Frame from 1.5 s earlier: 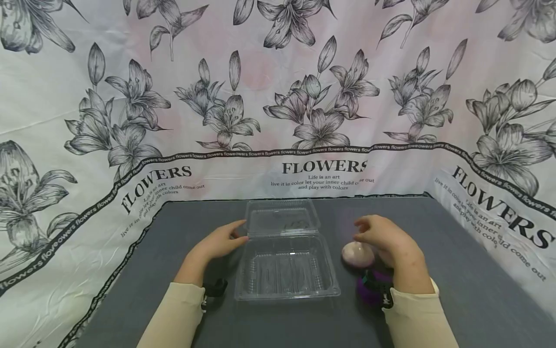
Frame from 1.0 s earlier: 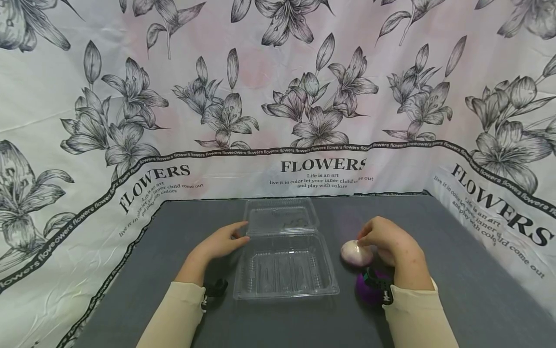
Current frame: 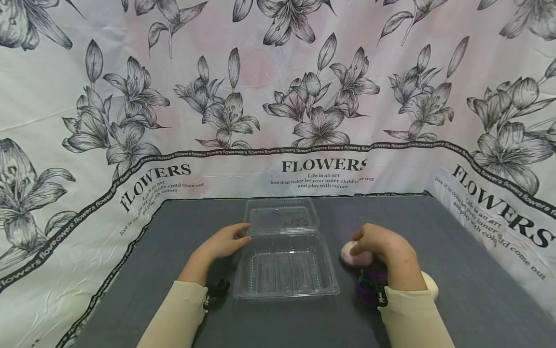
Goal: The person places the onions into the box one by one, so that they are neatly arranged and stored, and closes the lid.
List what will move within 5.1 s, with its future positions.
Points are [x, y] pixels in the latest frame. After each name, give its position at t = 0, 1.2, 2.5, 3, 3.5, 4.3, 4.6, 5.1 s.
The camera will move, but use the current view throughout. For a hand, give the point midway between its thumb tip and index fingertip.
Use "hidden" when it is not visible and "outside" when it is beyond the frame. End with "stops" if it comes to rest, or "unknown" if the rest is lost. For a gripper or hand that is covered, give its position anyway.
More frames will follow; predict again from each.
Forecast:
pale pink and white onion: [356, 253] [352, 247] [337, 217] [318, 217] [296, 224] [275, 236] [272, 239] [264, 251]
right hand: [356, 247] [354, 248] [339, 214] [322, 216] [299, 224] [279, 237] [275, 240] [268, 250]

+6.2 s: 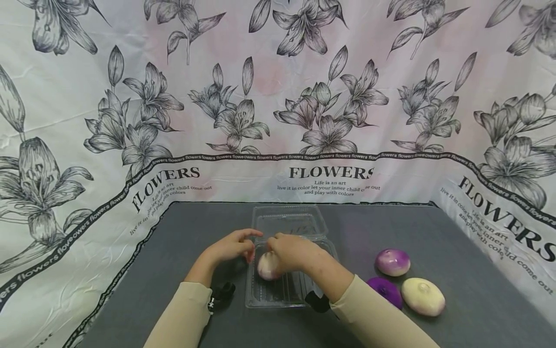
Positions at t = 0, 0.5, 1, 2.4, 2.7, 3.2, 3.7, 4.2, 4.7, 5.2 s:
glossy magenta onion: [393, 262] [393, 262] [393, 262] [393, 262] [393, 262] [393, 262] [391, 261] [390, 259] [387, 245] [362, 234]
right hand: [276, 261] [281, 259] [295, 257] [340, 237] [357, 232] [387, 235] [395, 256] [394, 253] [391, 240] [367, 233]

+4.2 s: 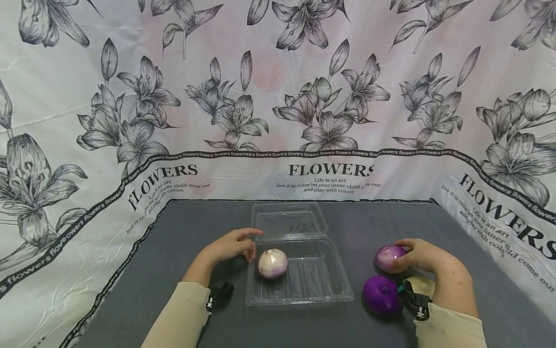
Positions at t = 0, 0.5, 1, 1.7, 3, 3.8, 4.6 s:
glossy magenta onion: [392, 258] [389, 244] [365, 233] [331, 242] [313, 257] [311, 261] [303, 259]
right hand: [395, 252] [393, 238] [368, 232] [336, 242] [319, 256] [320, 257] [333, 244]

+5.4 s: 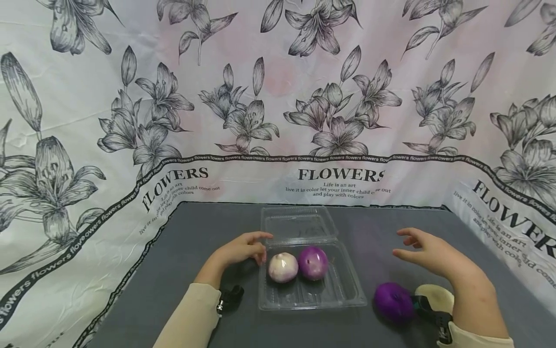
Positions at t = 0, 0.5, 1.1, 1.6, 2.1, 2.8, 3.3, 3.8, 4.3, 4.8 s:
cream yellow onion: [435, 301] [435, 301] [436, 303] [436, 302] [425, 281] [376, 260] [345, 262] [303, 277] [286, 286] [283, 288]
right hand: [396, 240] [426, 260] [435, 295] [438, 295] [425, 278] [375, 260] [346, 265] [309, 278] [291, 284] [293, 291]

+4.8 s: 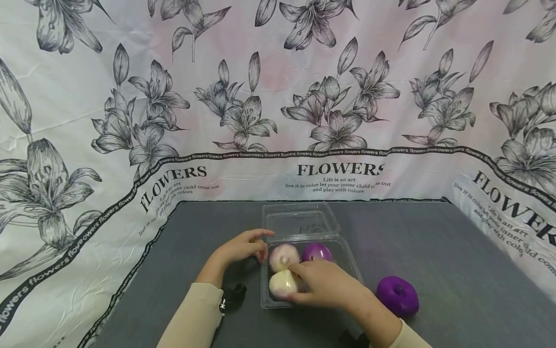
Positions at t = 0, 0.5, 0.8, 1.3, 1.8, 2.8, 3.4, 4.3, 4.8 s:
deep purple onion: [397, 296] [397, 296] [397, 296] [397, 296] [396, 294] [396, 255] [377, 249] [336, 269] [332, 275]
right hand: [294, 288] [295, 280] [309, 270] [355, 255] [387, 277] [397, 243] [378, 232] [333, 255] [327, 264]

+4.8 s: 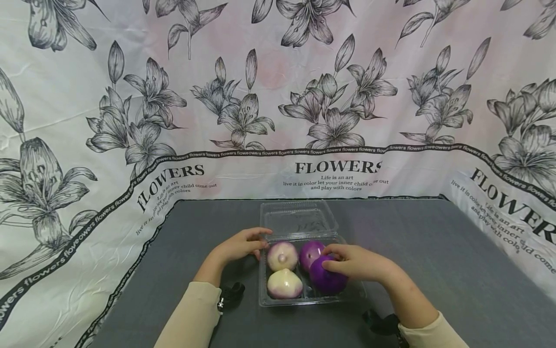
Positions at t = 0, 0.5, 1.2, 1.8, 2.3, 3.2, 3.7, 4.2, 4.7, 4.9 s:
left hand: [275, 237] [275, 237] [274, 236] [273, 230] [269, 222] [268, 231] [270, 236] [265, 240] [270, 236] [268, 241]
right hand: [325, 262] [326, 270] [335, 252] [348, 243] [348, 239] [344, 233] [352, 233] [355, 238] [355, 243] [356, 251]

